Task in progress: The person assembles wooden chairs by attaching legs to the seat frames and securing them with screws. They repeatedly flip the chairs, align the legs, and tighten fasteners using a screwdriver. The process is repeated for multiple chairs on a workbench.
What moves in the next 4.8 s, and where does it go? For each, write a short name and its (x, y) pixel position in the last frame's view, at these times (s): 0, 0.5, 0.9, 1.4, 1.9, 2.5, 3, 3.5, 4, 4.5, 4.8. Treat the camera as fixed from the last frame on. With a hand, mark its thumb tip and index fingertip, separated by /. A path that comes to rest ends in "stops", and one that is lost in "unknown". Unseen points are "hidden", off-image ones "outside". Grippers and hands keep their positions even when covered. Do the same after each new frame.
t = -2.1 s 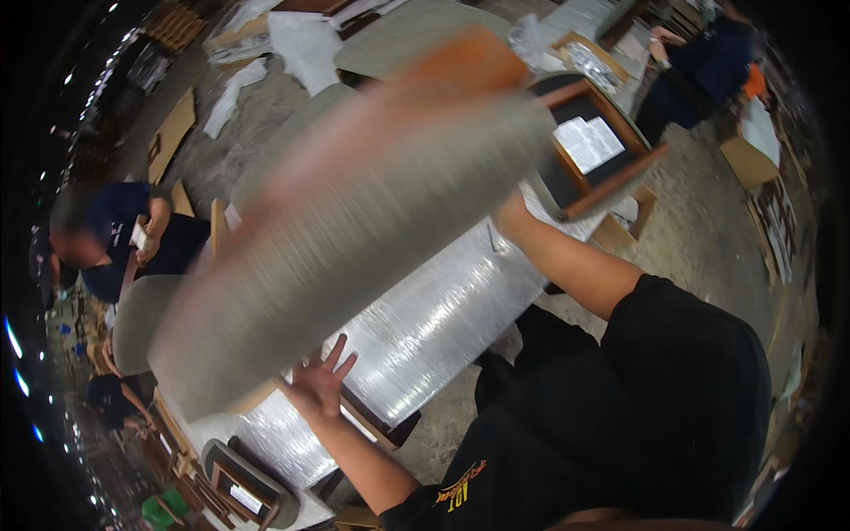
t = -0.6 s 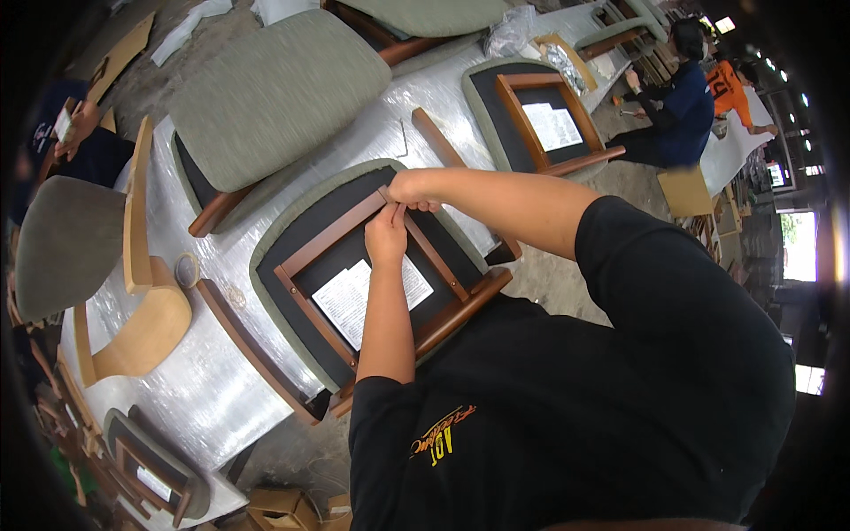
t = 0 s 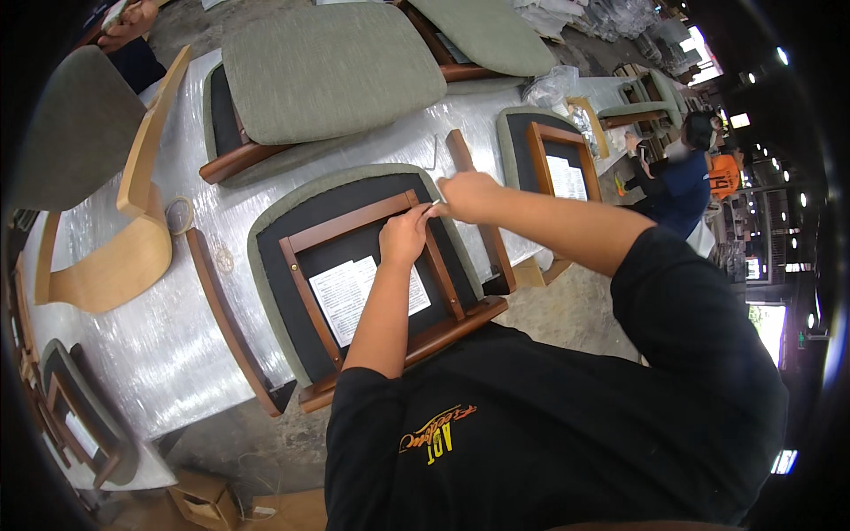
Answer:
small metal hex key: (436, 204) (420, 178) (308, 254) (307, 254) (306, 255) (296, 238) (345, 333) (338, 346) (406, 311) (469, 278) (460, 290)
left hand: (427, 215)/(426, 210) (377, 240)/(371, 226) (316, 275)/(275, 261) (306, 259)/(304, 247) (308, 250)/(295, 234) (302, 269)/(289, 251) (305, 357)/(303, 342) (333, 342)/(337, 334) (333, 335)/(329, 330) (335, 346)/(303, 308) (344, 331)/(327, 315)
right hand: (438, 211)/(450, 205) (418, 195)/(422, 190) (303, 255)/(318, 251) (303, 286)/(300, 271) (302, 258)/(314, 261) (288, 247)/(316, 261) (348, 341)/(363, 335) (350, 349)/(356, 338) (340, 359)/(338, 349) (472, 280)/(473, 287) (468, 292)/(468, 297)

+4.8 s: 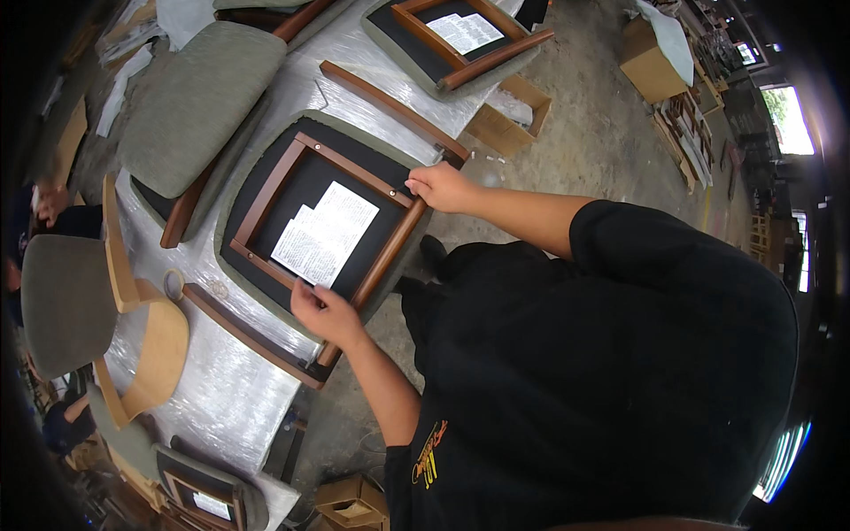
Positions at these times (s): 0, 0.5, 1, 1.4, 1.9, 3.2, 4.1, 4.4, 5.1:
dark wooden L-shaped leg piece: (252, 341) (252, 341) (252, 341) (252, 341) (252, 341) (250, 332) (243, 337) (250, 339) (290, 389)
dark wooden L-shaped leg piece: (396, 109) (396, 109) (396, 109) (396, 109) (396, 109) (543, 108) (452, 154) (456, 149) (452, 145)
small metal hex key: (406, 187) (391, 191) (395, 187) (392, 178) (367, 97) (367, 97) hidden hidden hidden
left hand: (320, 284)/(299, 280) (398, 197)/(393, 183) (398, 192)/(398, 188) (394, 197)/(388, 177) (246, 187)/(226, 188) (296, 331)/(292, 334) (284, 358)/(302, 368) (291, 360)/(286, 376) (302, 374)/(283, 376)
right hand: (410, 185)/(416, 189) (408, 201)/(408, 199) (389, 184)/(413, 202) (408, 183)/(417, 180) (385, 260)/(408, 279) (529, 132)/(533, 117) (435, 168)/(427, 150) (437, 172)/(430, 149) (438, 160)/(434, 149)

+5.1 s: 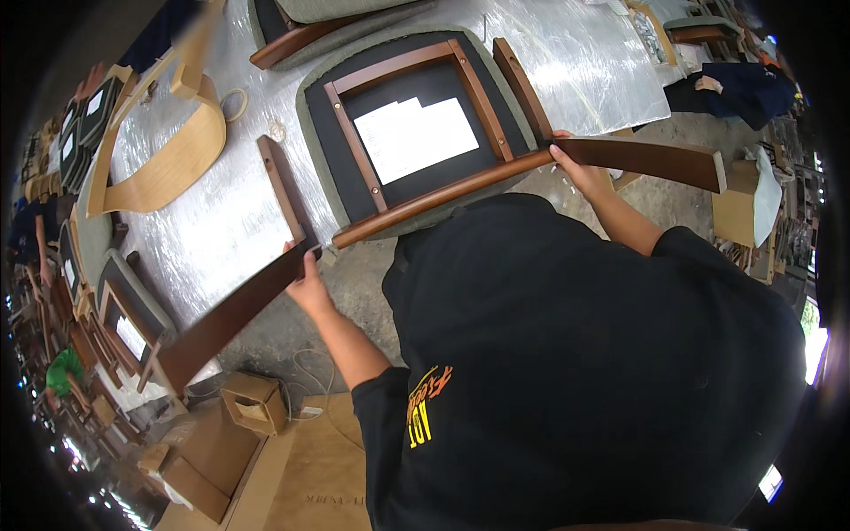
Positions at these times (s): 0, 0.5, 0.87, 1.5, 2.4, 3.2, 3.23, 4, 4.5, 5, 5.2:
green padded seat with wooden frame: (416, 133) (416, 133) (416, 133) (416, 133) (416, 133) (425, 134) (433, 130) (606, 71) (615, 65) stops
green padded seat with wooden frame: hidden outside outside outside outside outside outside outside (419, 140) (424, 126) (424, 126)
dark wooden L-shaped leg piece: (286, 263) (293, 265) (295, 251) (317, 234) (286, 243) (289, 151) stops
dark wooden L-shaped leg piece: (571, 146) (571, 146) (571, 148) (572, 150) (544, 94) (532, 69) stops
small metal hex key: (519, 67) (519, 67) (519, 67) (519, 67) (519, 67) (519, 67) (519, 67) (519, 67) (539, 58) (480, 50) (475, 52)
left hand: (307, 255)/(286, 246) (323, 262)/(302, 241) (324, 254)/(302, 228) (335, 239)/(315, 226) (307, 298)/(284, 292) (318, 160)/(315, 182) (322, 157)/(318, 177) outside (446, 223)/(445, 196) (442, 125)/(432, 121) (448, 85)/(441, 75)
right hand: (553, 149)/(552, 139) (553, 146)/(553, 137) (553, 149)/(554, 138) (548, 156)/(550, 140) (555, 147)/(569, 132) (496, 134)/(508, 143) (505, 133)/(517, 141) (640, 69)/(646, 67) (536, 77)/(536, 74) (484, 53)/(490, 52) (485, 51)/(491, 50)

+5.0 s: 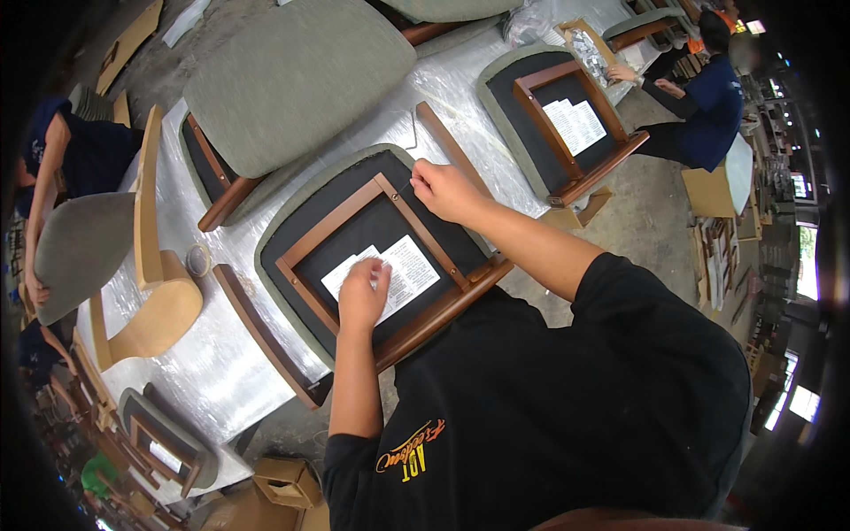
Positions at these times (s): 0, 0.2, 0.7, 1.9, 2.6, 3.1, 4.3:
small metal hex key: (409, 183) (405, 187) (400, 197) (393, 189) (388, 186) (390, 190) hidden
left hand: (390, 270)/(381, 264) (388, 225)/(378, 213) (404, 198)/(404, 186) (357, 191)/(350, 177) (372, 183)/(369, 187) (370, 186)/(368, 189) (420, 158)/(422, 157)
right hand: (414, 184)/(421, 181) (415, 181)/(421, 177) (408, 196)/(415, 192) (403, 193)/(409, 193) (403, 191)/(411, 188) (412, 191)/(421, 188) (398, 200)/(401, 194)

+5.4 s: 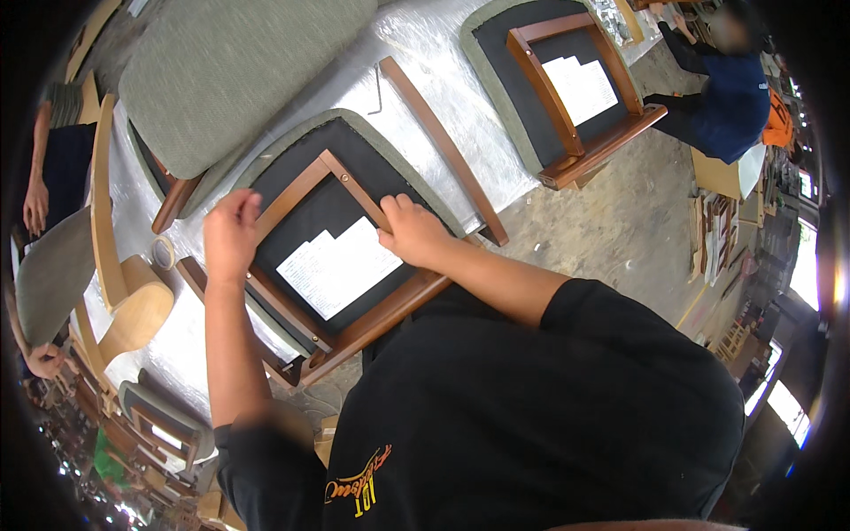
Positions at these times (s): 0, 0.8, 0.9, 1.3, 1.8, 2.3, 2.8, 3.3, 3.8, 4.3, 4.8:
green padded seat with wooden frame: (339, 250) (330, 260) (330, 260) (323, 259) (329, 251) stops
small metal hex key: hidden (351, 174) (349, 175) (342, 180) (348, 176) (348, 176) (360, 176) (343, 186) (316, 233) (381, 267) (427, 258)
left hand: (255, 201)/(253, 200) (352, 227)/(353, 224) (333, 240)/(335, 239) (250, 295)/(238, 292) (275, 273)/(255, 268) (277, 274)/(256, 267) (275, 270)/(256, 264) (272, 266)/(251, 262) (308, 250)/(301, 254) (376, 280)/(372, 271) (383, 280)/(383, 275)
right hand: (382, 232)/(389, 210) (363, 168)/(372, 162) (364, 167)/(372, 161) (367, 167)/(369, 163) (383, 165)/(385, 163) (378, 163)/(387, 158) (386, 147)/(387, 152) (355, 160)/(360, 170) (373, 163)/(384, 169) (387, 271)/(385, 260) (436, 259)/(449, 257)

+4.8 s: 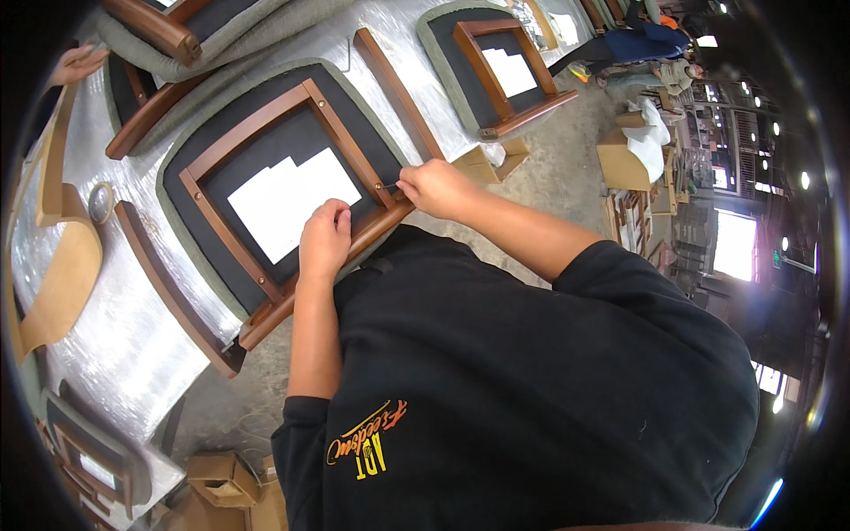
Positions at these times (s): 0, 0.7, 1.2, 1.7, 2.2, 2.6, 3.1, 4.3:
small metal hex key: (390, 186) (396, 185) (400, 177) (389, 182) (271, 268) (275, 260) hidden (208, 181)
left hand: (344, 214)/(343, 211) (386, 188)/(390, 184) (391, 184)/(393, 180) (358, 206)/(357, 191) (233, 304)/(229, 293) (240, 291)/(239, 276) (266, 277)/(269, 269) (236, 202)/(183, 209)
right hand: (399, 188)/(410, 187) (397, 196)/(404, 203) (403, 156)/(416, 195) (402, 176)/(419, 175) (276, 270)/(294, 261) (282, 259)/(302, 257) (291, 276)/(290, 269) (215, 177)/(229, 172)

